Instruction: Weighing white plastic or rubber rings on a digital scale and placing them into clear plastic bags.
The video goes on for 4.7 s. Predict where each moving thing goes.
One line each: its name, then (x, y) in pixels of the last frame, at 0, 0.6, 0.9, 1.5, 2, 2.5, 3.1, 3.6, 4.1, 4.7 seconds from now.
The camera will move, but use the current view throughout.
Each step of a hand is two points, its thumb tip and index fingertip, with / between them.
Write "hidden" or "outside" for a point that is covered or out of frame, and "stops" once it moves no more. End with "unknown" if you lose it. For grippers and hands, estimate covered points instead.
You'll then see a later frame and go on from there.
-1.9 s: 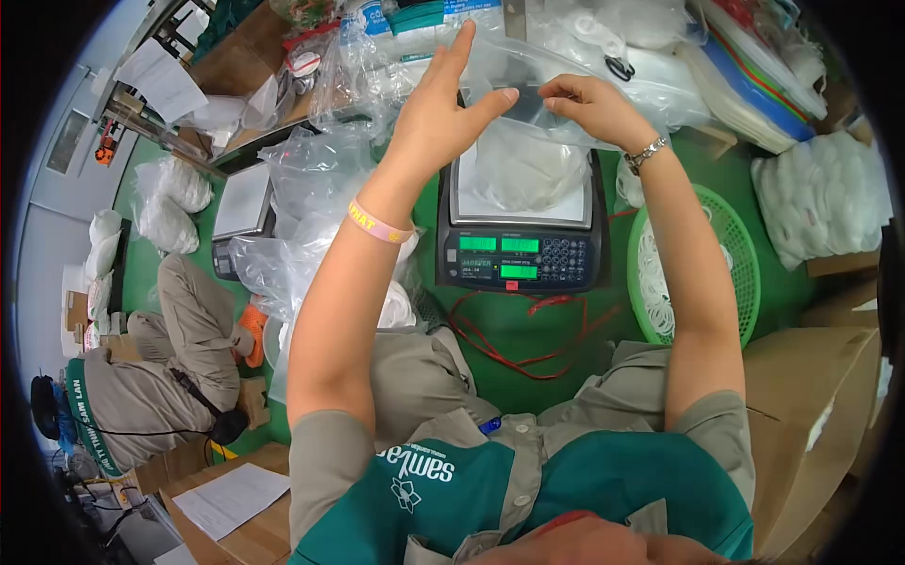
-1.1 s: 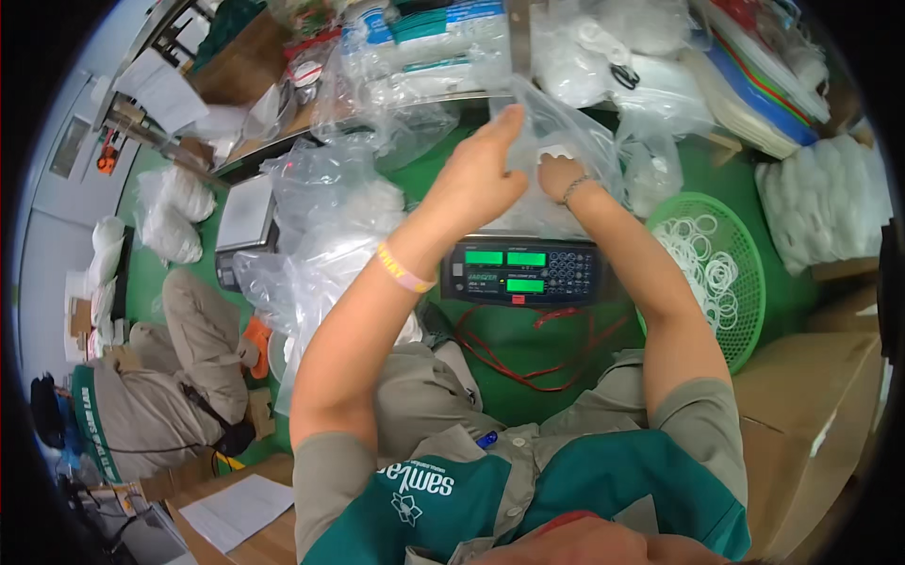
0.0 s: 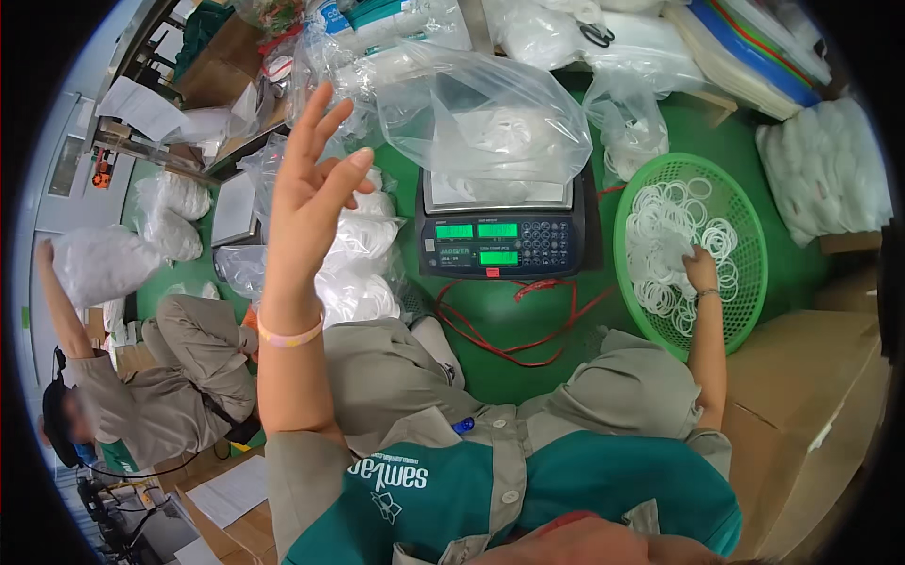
bunch of white rings: (670, 257) (604, 118) (499, 134) (433, 117) (415, 173) (432, 152) (448, 213) (419, 197) (431, 157) (425, 159)
left hand: (367, 158)/(327, 90) (401, 163)/(379, 93) (394, 165)/(365, 96) (425, 156)/(369, 88) (402, 141)/(417, 121) (399, 142)/(422, 137) (434, 190)/(450, 141) (405, 174)/(425, 126) (403, 148)/(404, 100) (403, 142)/(419, 124)
right hand: (684, 254)/(691, 245) (629, 119)/(624, 97) (498, 104)/(508, 101) (467, 85)/(448, 106) (438, 169)/(442, 181) (469, 133)/(465, 147) (509, 146)/(504, 136) (481, 98)/(486, 91) (471, 107)/(467, 103) (483, 119)/(477, 126)

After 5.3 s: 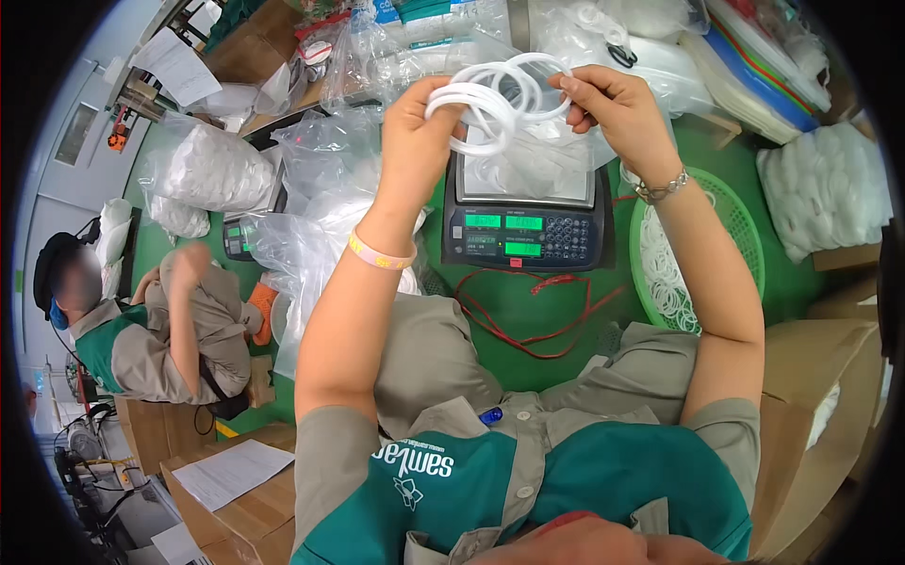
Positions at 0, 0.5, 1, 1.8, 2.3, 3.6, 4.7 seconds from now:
clear plastic bag of white rings: (537, 153) (534, 131) (547, 91) (547, 91) (347, 204) (400, 221) hidden
bunch of white rings: (492, 105) (455, 121) (536, 153) (630, 108) (692, 114) (634, 36) (634, 36)
left hand: (459, 102)/(470, 84) (451, 86)/(445, 80) (541, 150)/(534, 95) (496, 104)/(488, 79) (262, 64)/(283, 37) (303, 201)/(302, 190) (615, 112)/(613, 111)
right hand: (564, 84)/(556, 90) (551, 98)/(543, 91) (544, 155)/(540, 127) (655, 98)/(639, 106) (705, 112)/(685, 96) (607, 409)/(616, 409) (671, 264)/(690, 278)

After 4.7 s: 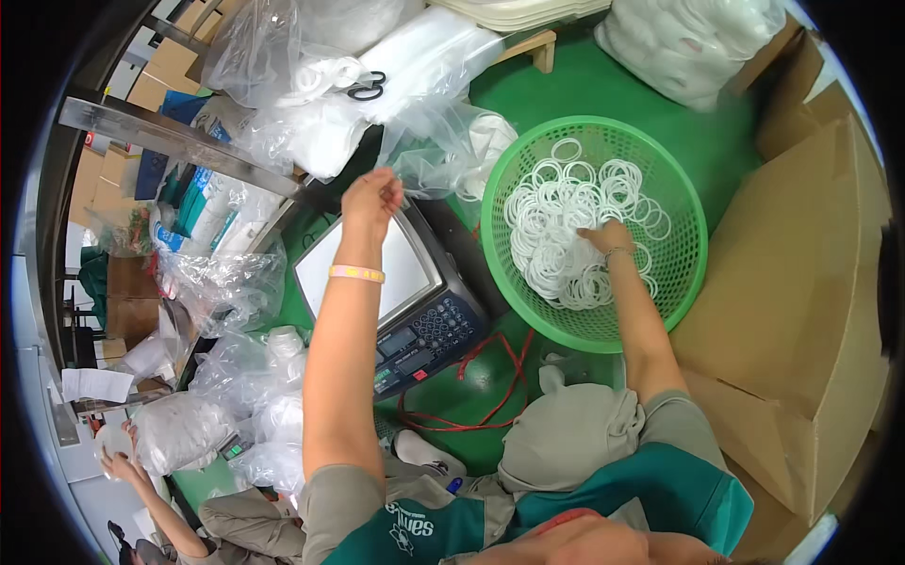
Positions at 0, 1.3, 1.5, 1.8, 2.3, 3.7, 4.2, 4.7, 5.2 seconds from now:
clear plastic bag of white rings: (450, 153) (462, 408) (457, 369) (474, 356) (439, 367) (370, 403) (354, 415) (286, 304) (294, 321)
bunch of white rings: (573, 247) (562, 252) (601, 239) (571, 291) (444, 404) hidden hidden hidden hidden
bunch of white rings: hidden hidden hidden hidden hidden (597, 235) (386, 322) hidden hidden
left hand: (387, 168)/(387, 166) (374, 447)/(356, 366) (399, 399)/(387, 319) (422, 385)/(406, 297) (360, 429)/(352, 328) (283, 469)/(255, 351) (246, 399)/(218, 285) (194, 344)/(166, 285) (189, 333)/(167, 294)
right hand: (582, 235)/(614, 226) (577, 248)/(574, 231) (609, 239)/(608, 222) (566, 307)/(550, 270) (488, 345)/(478, 335) (603, 224)/(603, 206) (388, 324)/(376, 292) (284, 256)/(276, 234) (285, 252)/(276, 236)

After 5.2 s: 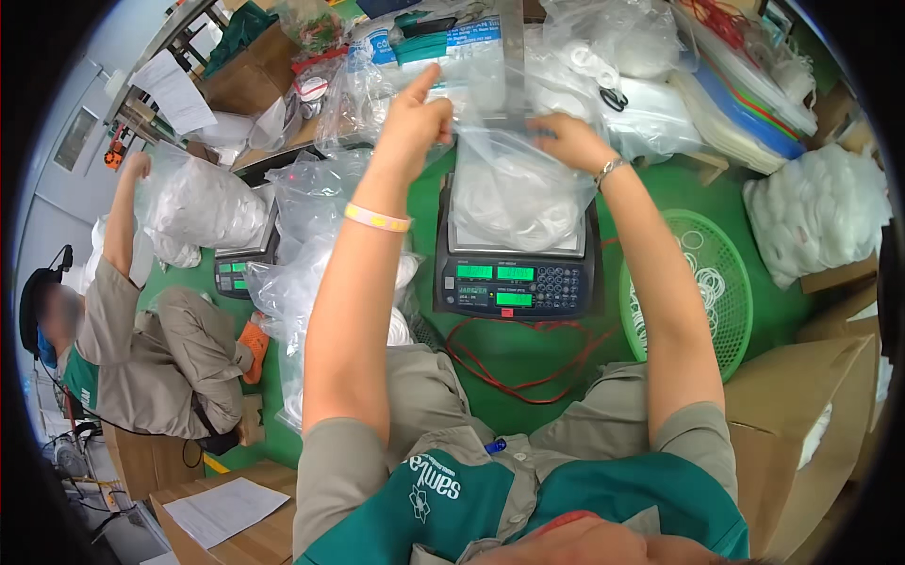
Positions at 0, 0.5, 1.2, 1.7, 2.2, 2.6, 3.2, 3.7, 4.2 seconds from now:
clear plastic bag of white rings: (519, 184) (515, 184) (509, 210) (537, 205) (511, 187) (528, 186) stops
bunch of white rings: hidden hidden hidden hidden (505, 173) (516, 154) (642, 139) (687, 286) (648, 176)
left hand: (448, 106)/(435, 68) (441, 171)/(435, 128) (492, 251)/(497, 226) (495, 253)/(490, 219) (444, 191)/(436, 155) (479, 143)/(466, 92) (491, 142)/(471, 90) (477, 141)/(456, 89) (498, 169)/(482, 131)
right hand: (536, 140)/(529, 125) (507, 182)/(498, 151) (531, 230)/(496, 199) (519, 214)/(500, 197) (519, 173)/(517, 152) (536, 152)/(539, 138) (663, 154)/(651, 140) (695, 278)/(699, 272) (659, 179)/(654, 169)

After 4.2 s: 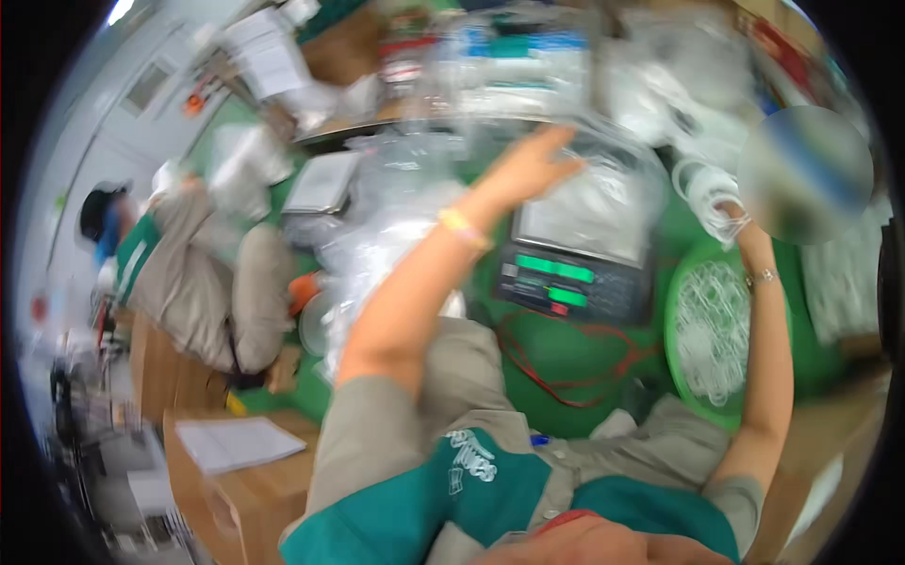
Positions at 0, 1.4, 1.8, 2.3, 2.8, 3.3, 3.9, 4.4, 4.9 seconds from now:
clear plastic bag of white rings: (597, 191) (597, 191) (597, 191) (597, 191) (597, 191) (597, 191) (597, 191) (594, 181) (614, 307)
bunch of white rings: (710, 198) (752, 250) (751, 279) (738, 286) (748, 286) (740, 284) (717, 193) hidden hidden
left hand: (577, 163)/(566, 129) (505, 167)/(517, 132) (498, 171)/(508, 134) (496, 176)/(509, 140) (510, 183)/(525, 151) (521, 193)/(536, 161) (544, 169)/(572, 127) (485, 122)/(479, 119) (481, 215)/(450, 199)
right hand: (719, 202)/(716, 192) (741, 242)/(744, 253) (750, 279)/(754, 281) (738, 293)/(747, 269) (756, 282)/(758, 285) (759, 285)/(758, 287) (732, 191)/(731, 196) (647, 200)/(662, 191) (736, 270)/(743, 251)

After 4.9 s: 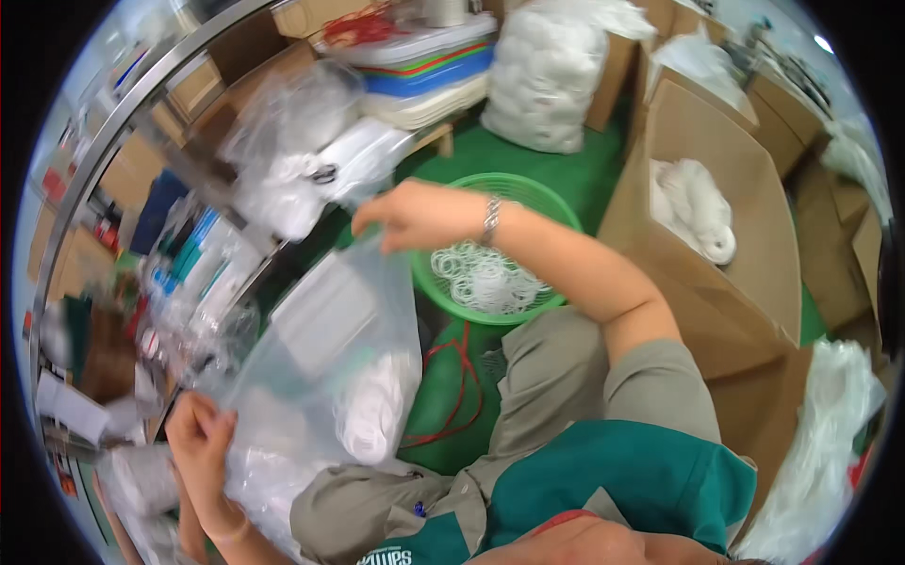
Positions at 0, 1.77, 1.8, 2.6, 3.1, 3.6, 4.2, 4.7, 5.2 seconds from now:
clear plastic bag of white rings: hidden hidden hidden hidden hidden hidden hidden (278, 481) (301, 341)
clear plastic bag of white rings: (339, 374) (406, 370) (402, 370) (407, 387) (394, 359) (375, 421) (429, 418) (413, 425) (413, 425)
left hand: (229, 414)/(208, 423) (359, 386)/(350, 376) (347, 380)/(340, 372) (346, 386)/(320, 406) (351, 370)/(337, 326) (426, 375)/(412, 356) (399, 400)/(387, 356) (271, 424)/(267, 423) (243, 372)/(233, 358)
right hand: (389, 245)/(380, 229) (379, 370)/(342, 348) (378, 367)/(352, 352) (365, 335)/(389, 327) (383, 349)/(347, 309) (394, 385)/(358, 366) (444, 391)/(404, 386) (383, 401)/(347, 380) (273, 284)/(274, 314)

